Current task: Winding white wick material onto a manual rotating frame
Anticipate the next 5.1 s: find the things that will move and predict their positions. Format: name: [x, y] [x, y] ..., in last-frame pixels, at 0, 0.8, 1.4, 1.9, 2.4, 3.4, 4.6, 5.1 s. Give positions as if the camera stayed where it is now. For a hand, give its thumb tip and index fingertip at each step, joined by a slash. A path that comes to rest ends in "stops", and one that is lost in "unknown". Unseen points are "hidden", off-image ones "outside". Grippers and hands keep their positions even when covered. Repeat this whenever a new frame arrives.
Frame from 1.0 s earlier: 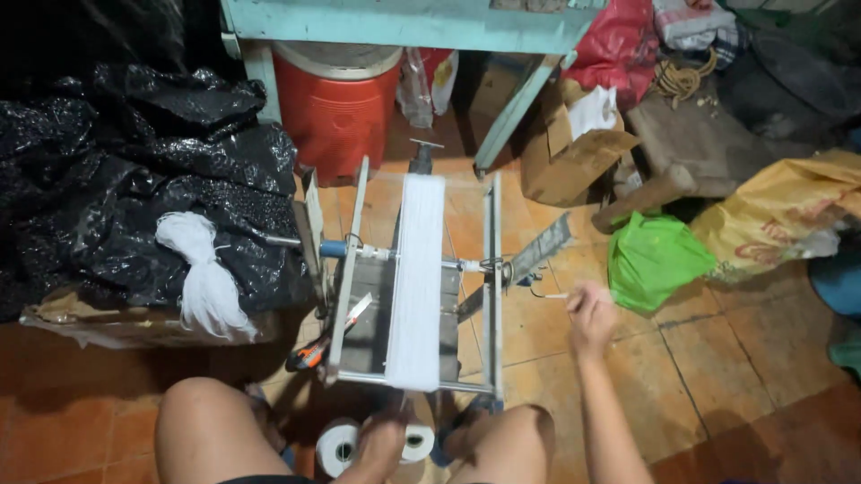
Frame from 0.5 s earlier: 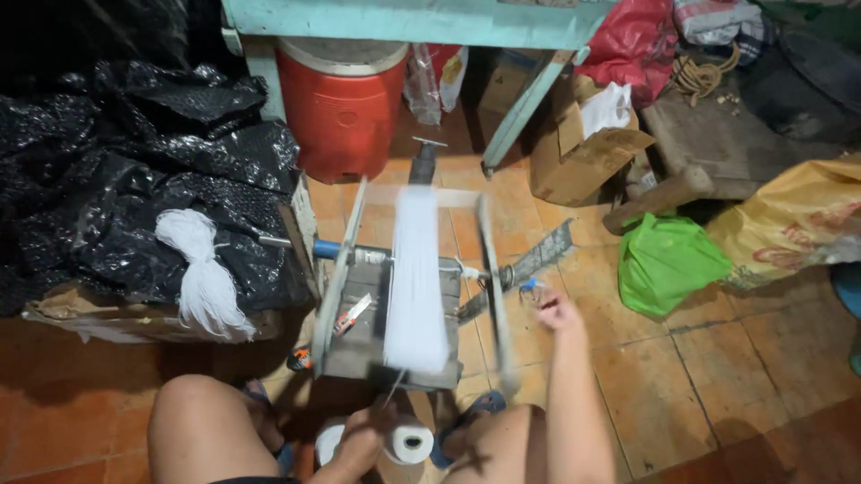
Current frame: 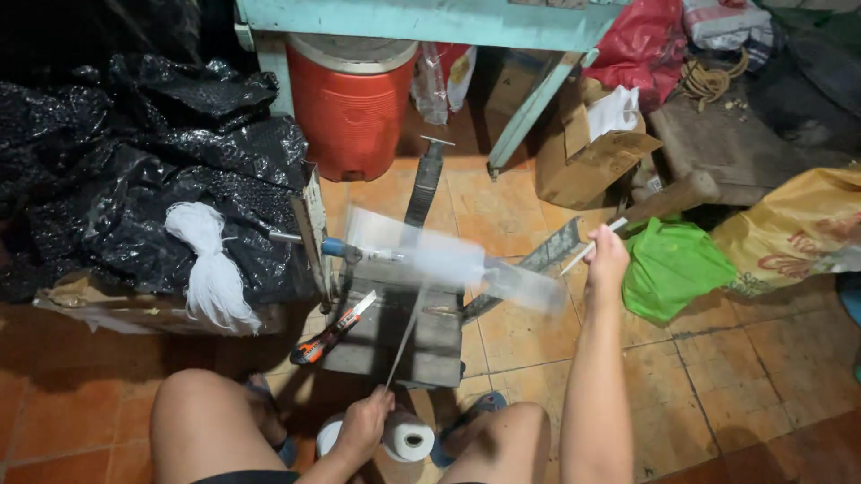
rotating winding frame with white wick: [441, 259] [429, 241] [442, 242] [426, 262] [420, 267] [418, 270] [417, 274] [436, 239]
white wick strand: [405, 339] [387, 364] [401, 349] [386, 394] [388, 393] [390, 399] [396, 378] [395, 350]
left hand: [388, 401]/[389, 410] [384, 415]/[385, 429] [388, 425]/[392, 433] [388, 419]/[391, 429] [389, 414]/[391, 422] [395, 411]/[393, 425] [396, 401]/[396, 416] [389, 409]/[388, 424]
right hand: [595, 241]/[588, 241] [566, 246]/[570, 243] [586, 248]/[575, 246] [559, 317]/[561, 319] [554, 277]/[561, 278] [581, 311]/[567, 317] [543, 276]/[546, 278] [570, 257]/[565, 261]

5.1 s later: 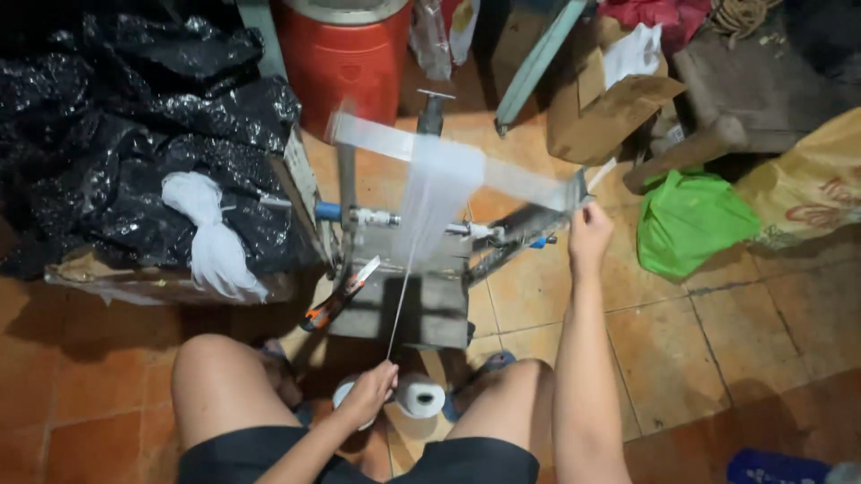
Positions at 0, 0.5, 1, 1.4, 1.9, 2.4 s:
rotating winding frame with white wick: [436, 202] [423, 254] [434, 213] [437, 206] [421, 228] [419, 224]
white wick strand: [398, 316] [399, 362] [402, 310] [405, 314] [395, 357] [404, 349]
left hand: [394, 373]/[393, 388] [398, 379]/[403, 380] [397, 378]/[399, 376] [404, 366]/[406, 386] [402, 366]/[404, 387] [412, 363]/[418, 384]
right hand: [578, 215]/[573, 219] [594, 250]/[584, 261] [556, 249]/[557, 259] [586, 201]/[578, 202] [581, 246]/[574, 254] [574, 216]/[573, 224]

